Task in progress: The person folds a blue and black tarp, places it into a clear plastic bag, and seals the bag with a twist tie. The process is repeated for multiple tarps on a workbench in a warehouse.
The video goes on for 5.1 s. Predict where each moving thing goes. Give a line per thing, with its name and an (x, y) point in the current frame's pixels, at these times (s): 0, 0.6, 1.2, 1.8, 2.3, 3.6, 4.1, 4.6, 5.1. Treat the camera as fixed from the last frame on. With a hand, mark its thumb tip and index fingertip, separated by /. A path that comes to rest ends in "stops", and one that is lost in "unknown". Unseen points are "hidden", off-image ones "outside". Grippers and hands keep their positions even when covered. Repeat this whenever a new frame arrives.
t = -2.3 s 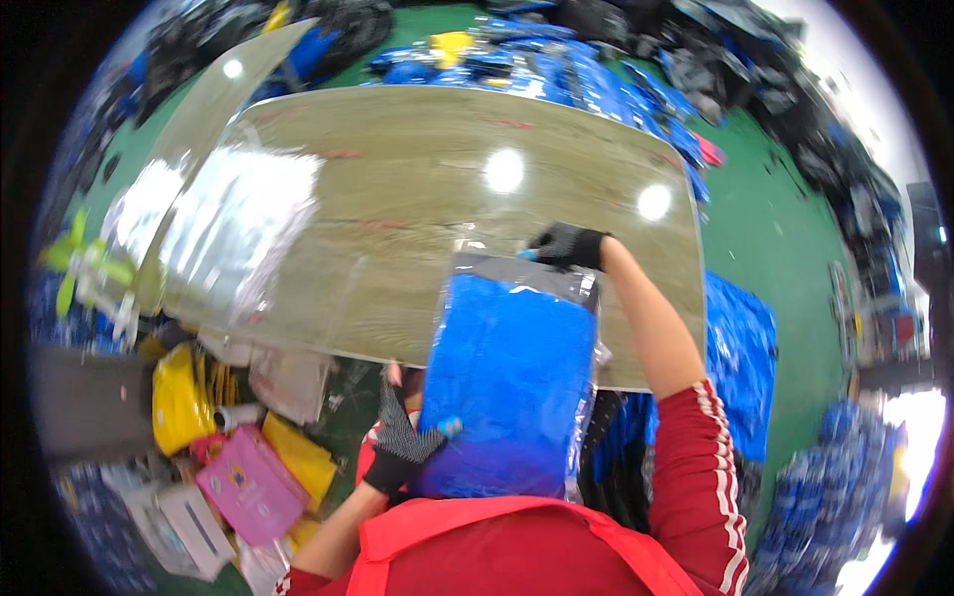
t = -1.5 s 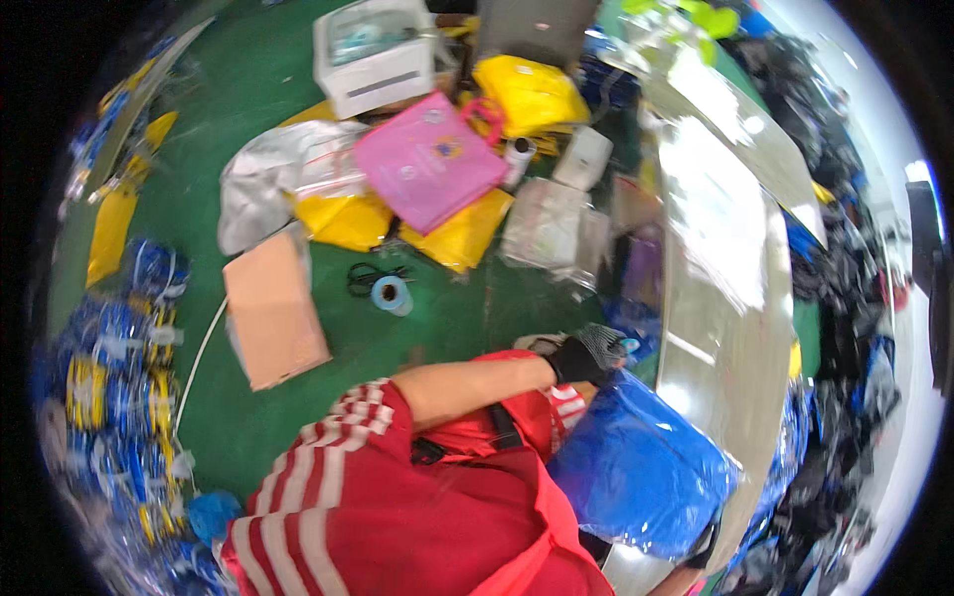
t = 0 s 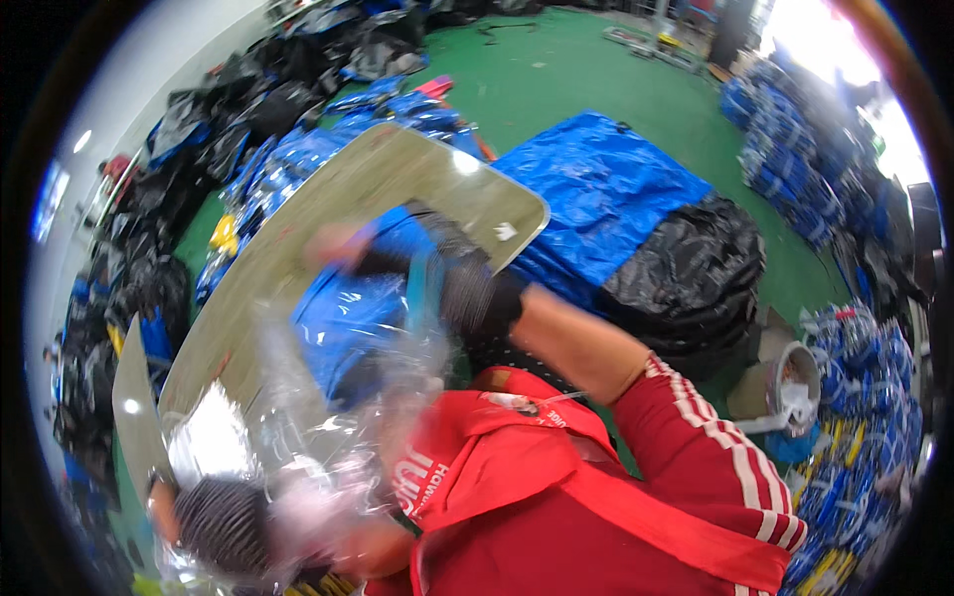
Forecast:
folded blue and black tarp: (365, 305) (365, 305) (365, 305) (365, 305) (383, 312) (458, 343) (452, 338) (377, 417) (396, 420)
clear plastic bag: (343, 440) (527, 368) hidden hidden hidden hidden hidden hidden hidden
clear plastic bag: hidden hidden hidden hidden hidden (289, 368) (288, 369) (264, 373) (273, 364)
left hand: (333, 487)/(326, 429) (501, 349)/(497, 332) (475, 424)/(471, 411) (312, 408)/(300, 401) (432, 350)/(405, 320) (340, 372)/(333, 367) (324, 365)/(323, 367) (302, 386)/(296, 370) (318, 377)/(313, 363)
right hand: (395, 288)/(367, 245) (564, 390)/(600, 328) (808, 363)/(813, 360) (751, 238)/(753, 221) (395, 266)/(386, 252) (476, 290)/(471, 288) (456, 291)/(458, 287) (398, 386)/(393, 386) (382, 330)/(397, 330)

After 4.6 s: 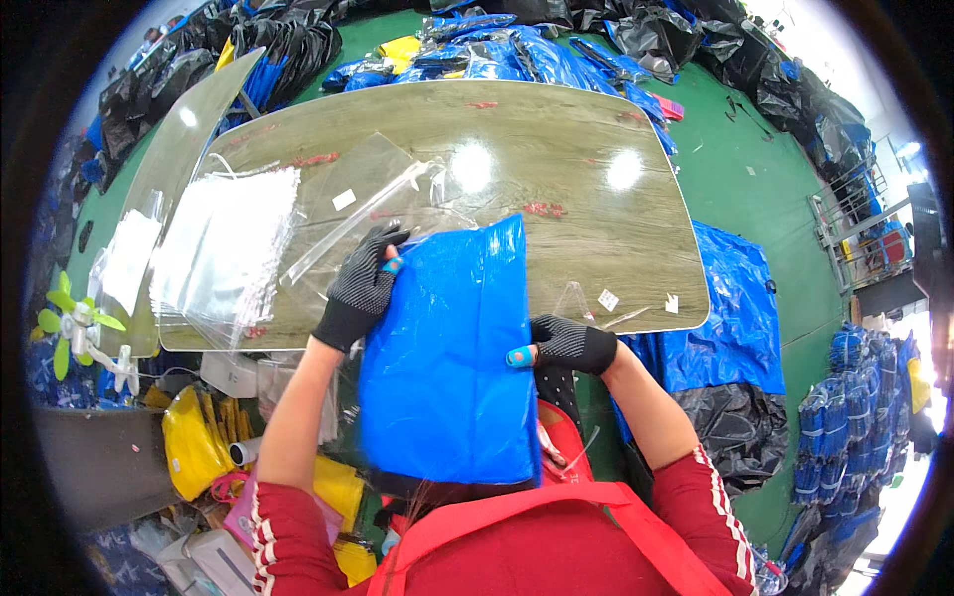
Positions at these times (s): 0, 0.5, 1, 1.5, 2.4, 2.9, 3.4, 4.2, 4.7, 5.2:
folded blue and black tarp: (452, 358) (460, 370) (479, 360) (485, 354) (490, 366) (489, 371) (489, 367) (517, 358) (507, 367) (509, 369)
clear plastic bag: (373, 216) (389, 217) (406, 211) (444, 194) (480, 246) (490, 241) (493, 234) (495, 233) (483, 267) (485, 258)
left hand: (403, 264)/(407, 241) (426, 270)/(432, 252) (439, 284)/(447, 253) (443, 285)/(441, 258) (433, 336)/(420, 315) (399, 344)/(403, 346) (373, 342)/(375, 326) (425, 326)/(424, 308) (404, 378)/(404, 365) (413, 364)/(413, 367)
right hand: (515, 362)/(491, 344) (522, 285)/(526, 292) (495, 216)/(492, 228) (534, 244)/(539, 263) (548, 338)/(533, 335) (548, 342)/(548, 350) (634, 441)/(642, 419) (568, 277)/(559, 293) (575, 393)/(569, 365) (593, 348)/(571, 344)

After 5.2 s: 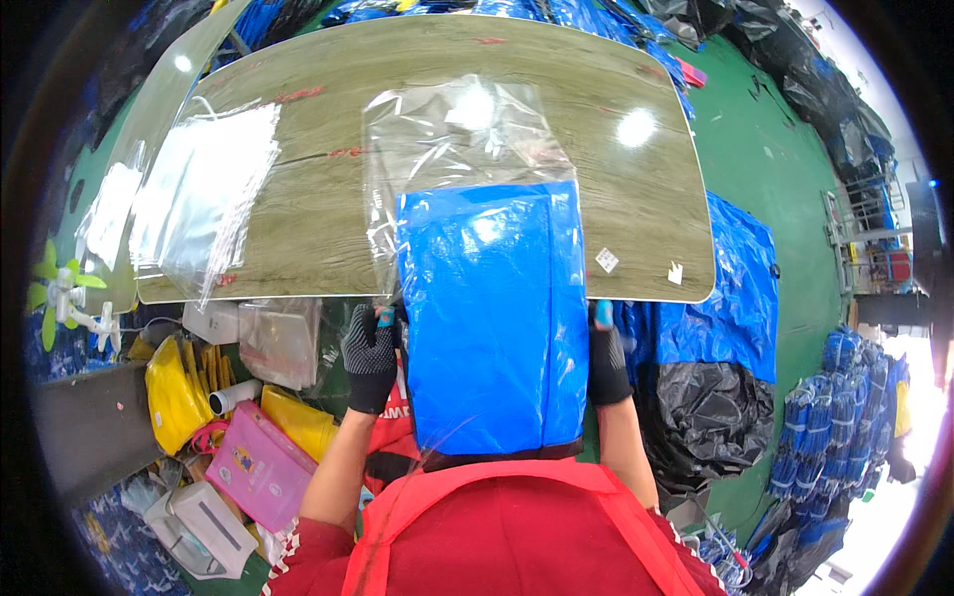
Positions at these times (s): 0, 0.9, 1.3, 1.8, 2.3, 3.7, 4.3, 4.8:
folded blue and black tarp: (492, 325) (500, 326) (499, 331) (506, 331) (477, 327) (489, 331) (434, 294) (564, 309)
clear plastic bag: (474, 201) (514, 196) (522, 250) (510, 255) (485, 292) (489, 301) (434, 271) (576, 303)
thin translucent plastic strip: hidden hidden (621, 360) hidden hidden (628, 316) (634, 395) (785, 378)
left hand: (388, 314)/(389, 316) (402, 310)/(384, 262) (437, 385)/(425, 332) (463, 400)/(426, 318) (411, 368)/(400, 294) (431, 360)/(431, 324) (369, 357)/(388, 339) (451, 430)/(440, 406)
right hand: (585, 312)/(561, 303) (591, 323)/(594, 314) (540, 388)/(552, 341) (559, 325)/(553, 305) (536, 351)/(533, 312) (576, 310)/(564, 290) (607, 418)/(621, 393) (654, 411)/(700, 310)

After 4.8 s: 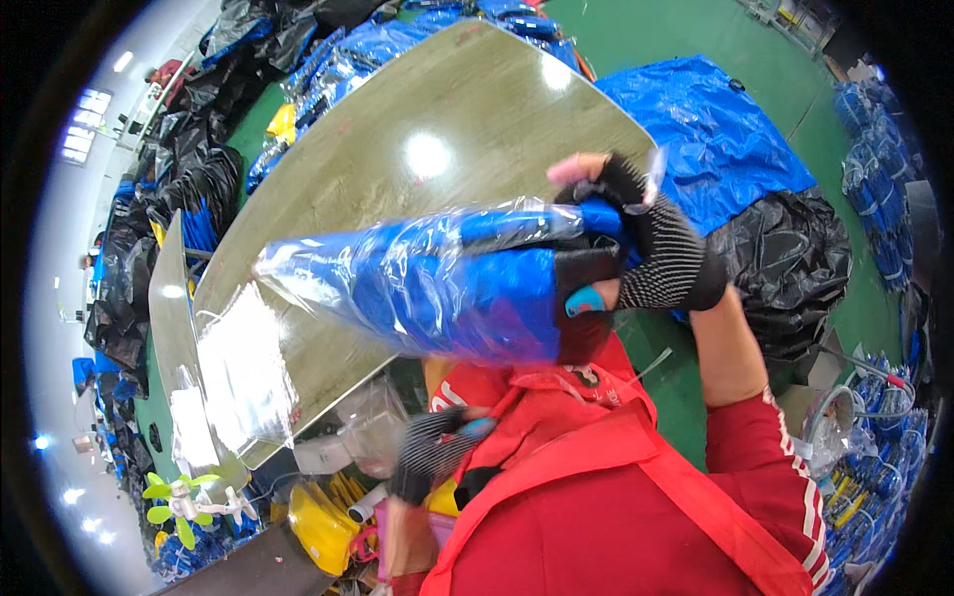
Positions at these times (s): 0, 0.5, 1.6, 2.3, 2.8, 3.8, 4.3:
folded blue and black tarp: (455, 286) (398, 185) (381, 244) (284, 243) (468, 334) (466, 327) (469, 317)
clear plastic bag: (425, 283) (402, 265) (412, 308) (281, 208) (462, 324) (462, 315) (467, 306)
thin translucent plastic strip: (653, 176) (644, 53) (597, 78) (471, 131) (443, 147) (501, 152) (538, 158)
left hand: (486, 428)/(475, 414) (379, 289)/(311, 250) (240, 368)/(260, 329) (83, 398)/(81, 361) (434, 229)/(425, 199) (531, 191)/(539, 169) (525, 171)/(523, 174)
right hand: (573, 314)/(547, 196) (575, 67)/(539, 39) (492, 86)/(471, 76) unknown

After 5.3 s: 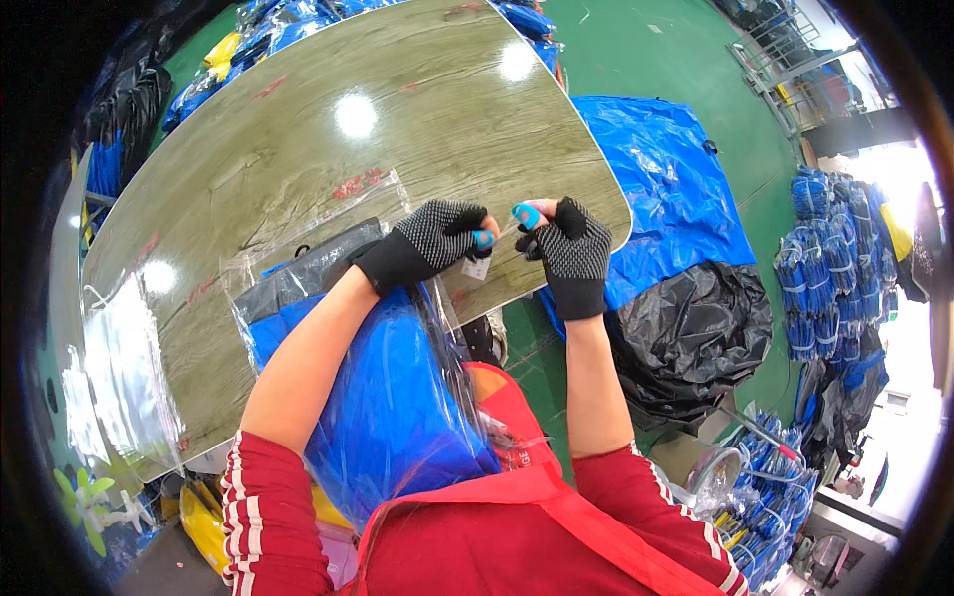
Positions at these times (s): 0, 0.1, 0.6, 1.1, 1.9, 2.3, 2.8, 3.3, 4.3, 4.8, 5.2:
folded blue and black tarp: (380, 387) (380, 387) (380, 387) (380, 387) (380, 387) (380, 387) (380, 387) (378, 389) (380, 364) (374, 366) (372, 365)
clear plastic bag: (376, 372) (376, 372) (376, 372) (376, 372) (376, 372) (376, 372) (376, 372) (375, 372) (381, 346) stops
thin translucent plastic strip: (505, 231) (497, 226) (490, 218) (618, 258) hidden hidden hidden hidden hidden hidden hidden
left hand: (490, 235)/(492, 232) (487, 233)/(495, 230) (476, 225)/(484, 220) (482, 220)/(485, 228) (458, 211)/(453, 226) (454, 207)/(451, 222) (463, 200)/(469, 207) (313, 232)/(308, 196) (246, 262)/(256, 265) (238, 268)/(254, 265) (245, 274)/(259, 264)
right hand: (519, 216)/(516, 212) (500, 213)/(499, 215) (480, 242)/(490, 205) (614, 270)/(600, 265) (522, 316)/(523, 314) (525, 340)/(530, 335) (614, 434)/(621, 429) (348, 345)/(337, 317) (251, 246)/(245, 241) (248, 268)/(246, 260) (250, 247)/(250, 235)

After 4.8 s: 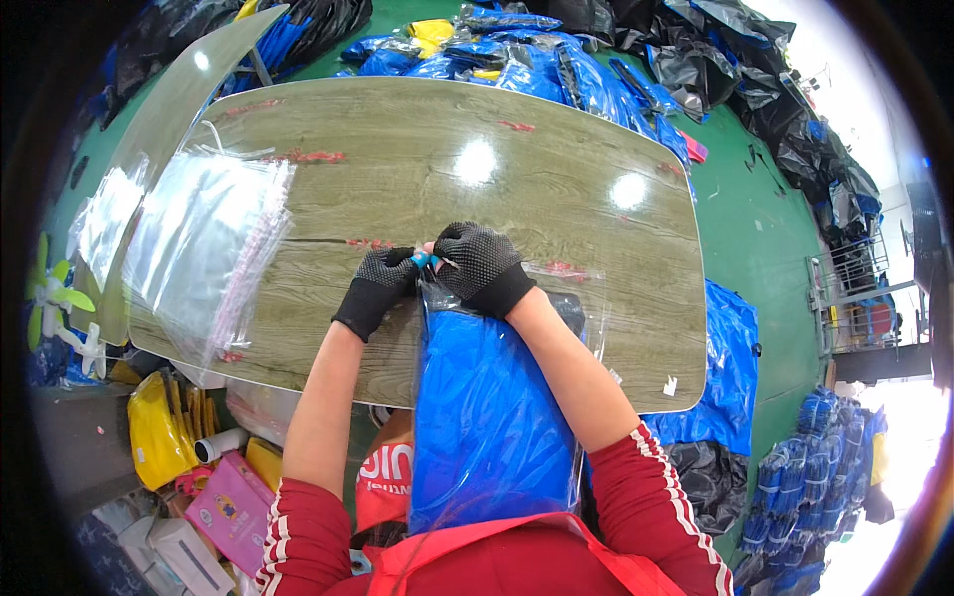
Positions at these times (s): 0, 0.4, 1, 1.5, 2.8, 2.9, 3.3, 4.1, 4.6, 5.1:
thin translucent plastic strip: hidden hidden hidden hidden (506, 264) (506, 256) (587, 244) hidden hidden hidden
left hand: (424, 255)/(432, 261) (428, 265)/(436, 265) (423, 264)/(429, 255) (426, 264)/(429, 257) (418, 262)/(428, 258) (412, 257)/(421, 250) (508, 344)/(522, 310) (527, 344)/(563, 309) (478, 318)/(488, 292) (485, 315)/(490, 294)
right hand: (439, 264)/(437, 255) (451, 249)/(456, 239) (449, 253)/(451, 244) (441, 260)/(446, 249) (465, 236)/(467, 229) (474, 225)/(479, 222) (656, 210)/(649, 215) (585, 314)/(577, 305) (545, 313)/(558, 276) (522, 305)/(521, 300)

